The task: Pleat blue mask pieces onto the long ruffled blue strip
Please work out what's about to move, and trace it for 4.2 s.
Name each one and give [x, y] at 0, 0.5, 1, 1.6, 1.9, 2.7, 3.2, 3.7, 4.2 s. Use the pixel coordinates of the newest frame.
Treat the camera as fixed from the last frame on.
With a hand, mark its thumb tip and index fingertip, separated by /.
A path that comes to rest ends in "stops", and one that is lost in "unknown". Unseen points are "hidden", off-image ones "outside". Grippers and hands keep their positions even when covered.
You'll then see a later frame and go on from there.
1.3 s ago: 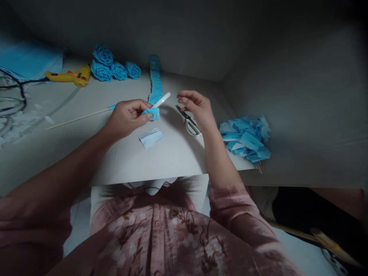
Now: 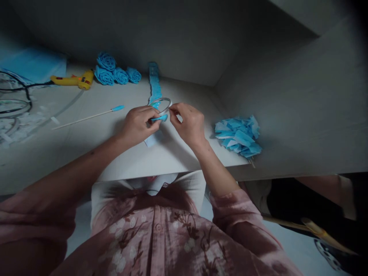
white-handled scissors: [190, 119] [190, 119] [187, 117] [196, 117] [192, 120] [179, 118] [179, 119] [194, 116] [182, 119]
small folded blue mask piece: [160, 118] [157, 114] [156, 113] [155, 110] [155, 110] [160, 117] [159, 116] [158, 113] [160, 116]
small white tape piece: hidden hidden hidden hidden hidden hidden hidden [195, 100] [174, 104]
left hand: [157, 122]/[158, 123] [154, 119]/[153, 121] [152, 116]/[151, 118] [154, 113]/[151, 114] [153, 113]/[150, 114] [157, 119]/[156, 120] [157, 118]/[154, 120] [155, 116]/[154, 117] [156, 118]/[156, 120]
right hand: [171, 111]/[166, 112] [188, 101]/[181, 105] [188, 123]/[189, 116] [187, 128]/[184, 112] [179, 128]/[183, 108] [171, 123]/[179, 109] [170, 124]/[175, 117] [184, 121]/[183, 111] [173, 124]/[177, 113]

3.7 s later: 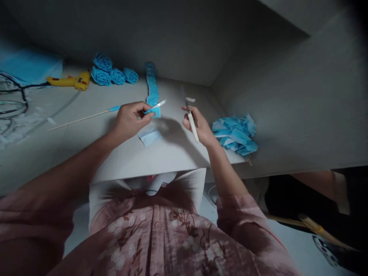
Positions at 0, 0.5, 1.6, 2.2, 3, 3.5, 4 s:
thin white tape roll: [157, 106] [157, 107] [161, 101] [149, 102] [161, 107] [163, 108] [156, 103]
white-handled scissors: [190, 115] [179, 118] [188, 115] [197, 110] [181, 116] [185, 114] [188, 120]
small folded blue mask piece: [155, 113] [156, 115] [153, 110] [148, 110] [156, 115] [156, 115] [145, 105]
small white tape piece: [190, 100] [171, 103] [189, 100] [205, 93] [178, 100] [184, 98] [183, 108]
left hand: [152, 115]/[151, 117] [152, 117]/[152, 119] [151, 112]/[149, 114] [143, 111]/[142, 113] [152, 118]/[152, 120] [152, 118]/[151, 121] [149, 105]/[140, 109]
right hand: [179, 120]/[179, 110] [169, 123]/[174, 113] [182, 118]/[177, 111] [201, 108]/[190, 106] [171, 119]/[177, 111] [176, 118]/[179, 112] [187, 124]/[188, 116]

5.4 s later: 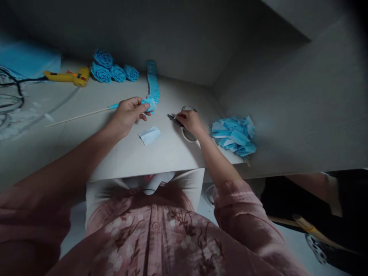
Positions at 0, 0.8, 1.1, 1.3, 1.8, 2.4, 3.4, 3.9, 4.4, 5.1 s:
small folded blue mask piece: [149, 105] [151, 109] [155, 114] [156, 115] [155, 116] [151, 110] [157, 118] stops
small white tape piece: [174, 117] [177, 112] [164, 112] [159, 111] [158, 112] hidden hidden hidden hidden hidden
small white tape piece: hidden hidden hidden hidden hidden [174, 120] [172, 117] [166, 120] [163, 119] [162, 118]
left hand: [152, 105]/[146, 108] [153, 110]/[147, 113] [157, 114]/[151, 117] [158, 116]/[151, 118] [157, 117]/[151, 119] [153, 111]/[146, 114] [159, 119]/[153, 121] [160, 122]/[153, 124] stops
right hand: [178, 117]/[175, 118] [178, 109]/[177, 113] [168, 112]/[163, 114] [165, 111]/[159, 113] [165, 111]/[160, 114] [174, 118]/[175, 118] [177, 111]/[172, 115] [171, 116]/[169, 118] [162, 125]/[161, 124] [160, 124]/[158, 123]

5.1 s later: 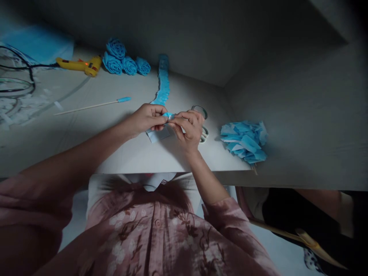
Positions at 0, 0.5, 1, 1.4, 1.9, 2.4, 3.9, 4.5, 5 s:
left hand: [171, 121]/[165, 121] [172, 122]/[165, 122] [172, 123]/[166, 122] [173, 121]/[166, 122] [174, 120]/[166, 121] [171, 116]/[163, 118] [174, 113]/[164, 119] [170, 113]/[162, 118] [170, 115]/[161, 119]
right hand: [170, 122]/[167, 120] [175, 120]/[171, 117] [175, 119]/[174, 116] [171, 119]/[171, 119] [171, 118]/[169, 117] [170, 120]/[166, 116] [172, 101]/[170, 90] [172, 102]/[166, 93] [166, 106]/[163, 94]

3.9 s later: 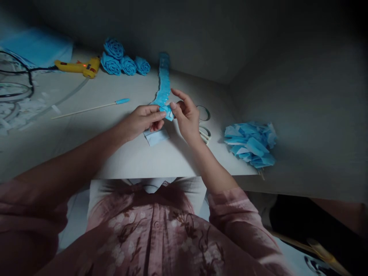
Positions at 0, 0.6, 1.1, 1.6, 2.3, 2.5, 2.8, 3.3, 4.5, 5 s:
small folded blue mask piece: [167, 113] [164, 113] [161, 115] [163, 114] [165, 114] [166, 113] [163, 113] [163, 116] [160, 113] [160, 113]
small white tape piece: [171, 115] [166, 117] hidden hidden [166, 116] [167, 117] [164, 115] [163, 119] [160, 115] [161, 115]
left hand: [171, 116]/[161, 121] [168, 115]/[159, 120] [168, 117]/[159, 121] [170, 117]/[162, 121] [166, 115]/[159, 118] [166, 111]/[161, 118] [163, 112]/[159, 119] [163, 116]/[157, 121] [160, 109]/[156, 114] [161, 108]/[159, 112]
right hand: [170, 102]/[168, 91] [170, 103]/[165, 93] [163, 107]/[161, 95] [164, 107]/[168, 91] [168, 103]/[168, 91] [169, 104]/[167, 93] [172, 105]/[169, 104] [170, 110]/[165, 111] [171, 108]/[168, 95] [162, 112]/[162, 99]

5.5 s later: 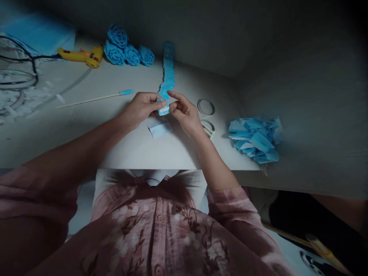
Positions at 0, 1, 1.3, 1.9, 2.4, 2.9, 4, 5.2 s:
small folded blue mask piece: [164, 108] [166, 107] [171, 102] [171, 104] [170, 105] [172, 108] [175, 104] [165, 97]
right hand: [165, 105]/[164, 94] [165, 105]/[165, 94] [171, 99]/[172, 90] [168, 103]/[168, 94] [173, 99]/[170, 97] [174, 97]/[174, 108] [180, 90]/[177, 104] [172, 87]/[170, 107]

